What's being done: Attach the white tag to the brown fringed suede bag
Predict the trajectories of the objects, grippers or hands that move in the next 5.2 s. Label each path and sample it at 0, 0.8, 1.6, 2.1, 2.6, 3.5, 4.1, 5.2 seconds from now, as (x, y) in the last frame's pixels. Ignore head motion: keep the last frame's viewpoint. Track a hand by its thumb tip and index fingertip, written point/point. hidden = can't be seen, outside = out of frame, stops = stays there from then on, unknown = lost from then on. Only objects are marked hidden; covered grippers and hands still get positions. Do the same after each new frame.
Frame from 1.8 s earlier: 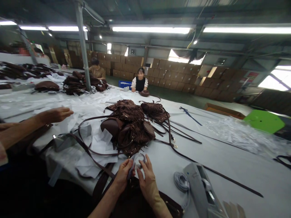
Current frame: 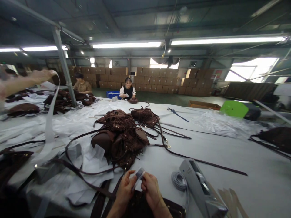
coiled bag strap wrapped in white paper: (138, 177) (135, 179) (139, 176) (140, 177) (142, 180) (134, 180) (132, 174) hidden
right hand: (141, 169)/(142, 176) (140, 172)/(137, 177) (141, 175)/(141, 181) (145, 170)/(141, 181) (146, 178)/(145, 170) (139, 167)/(139, 166) (135, 187)/(132, 190) outside

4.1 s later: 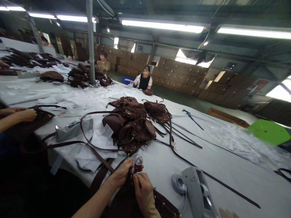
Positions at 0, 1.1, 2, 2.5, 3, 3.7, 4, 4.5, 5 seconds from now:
coiled bag strap wrapped in white paper: (136, 162) hidden hidden hidden (139, 169) (139, 171) (140, 173) (143, 178) (143, 177)
thin tan cardboard strip: hidden hidden hidden hidden (166, 185) (146, 180) (145, 180) (142, 173) (141, 173)
right hand: (136, 174)/(132, 176) outside unknown

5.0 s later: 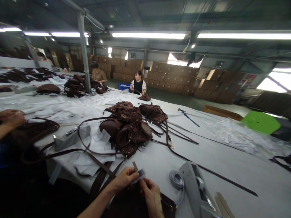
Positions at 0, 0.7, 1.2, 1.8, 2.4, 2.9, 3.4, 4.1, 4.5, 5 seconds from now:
coiled bag strap wrapped in white paper: (140, 175) (140, 176) (139, 182) (137, 176) (138, 178) (138, 182) (141, 180) stops
left hand: (141, 173)/(141, 178) (141, 174)/(138, 180) (139, 181)/(139, 185) (141, 180)/(143, 182) (140, 178)/(138, 181) (141, 167)/(136, 176) (139, 179)/(141, 182) (143, 179)/(143, 182) (140, 180)/(143, 183) (140, 182)/(142, 184)
right hand: (140, 177)/(138, 182) (142, 190)/(140, 181) (140, 174)/(140, 178) (142, 176)/(138, 171) (142, 178)/(138, 175) (142, 184)/(138, 180) (143, 182)/(139, 177) (147, 179)/(144, 166) (144, 174)/(142, 177) (144, 175)/(141, 179)

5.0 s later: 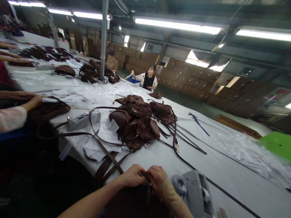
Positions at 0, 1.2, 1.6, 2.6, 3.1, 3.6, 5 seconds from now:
coiled bag strap wrapped in white paper: (145, 177) (143, 165) (143, 168) hidden (137, 165) (138, 168) (137, 169)
left hand: (145, 179)/(146, 183) (146, 164)/(142, 167) (144, 165)/(142, 169) unknown
right hand: (149, 174)/(146, 177) (154, 172)/(151, 167) (144, 168)/(140, 170) (147, 177)/(142, 178) unknown

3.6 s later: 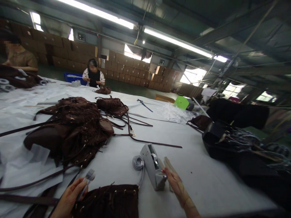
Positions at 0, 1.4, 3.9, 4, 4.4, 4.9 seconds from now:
coiled bag strap wrapped in white paper: (89, 179) (89, 180) (90, 182) (85, 185) (89, 184) (87, 178)
left hand: (89, 179)/(87, 185) (89, 179)/(89, 183) (84, 178)/(89, 185) (87, 183)/(89, 190) (86, 186)/(87, 192) (88, 178)/(89, 182)

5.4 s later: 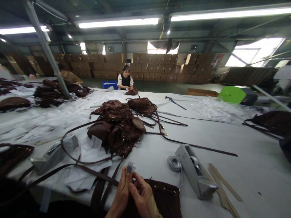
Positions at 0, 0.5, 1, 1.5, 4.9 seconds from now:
coiled bag strap wrapped in white paper: (130, 169) (133, 172) (128, 169) hidden (128, 160)
brown fringed suede bag: (155, 200) (155, 200) (155, 200) (149, 203) (146, 191)
left hand: (129, 171)/(129, 167) (132, 174)/(133, 171) (127, 164)/(131, 171) unknown
right hand: (130, 182)/(129, 173) (129, 190)/(130, 173) (153, 176)/(152, 168) (171, 194)/(171, 185) unknown

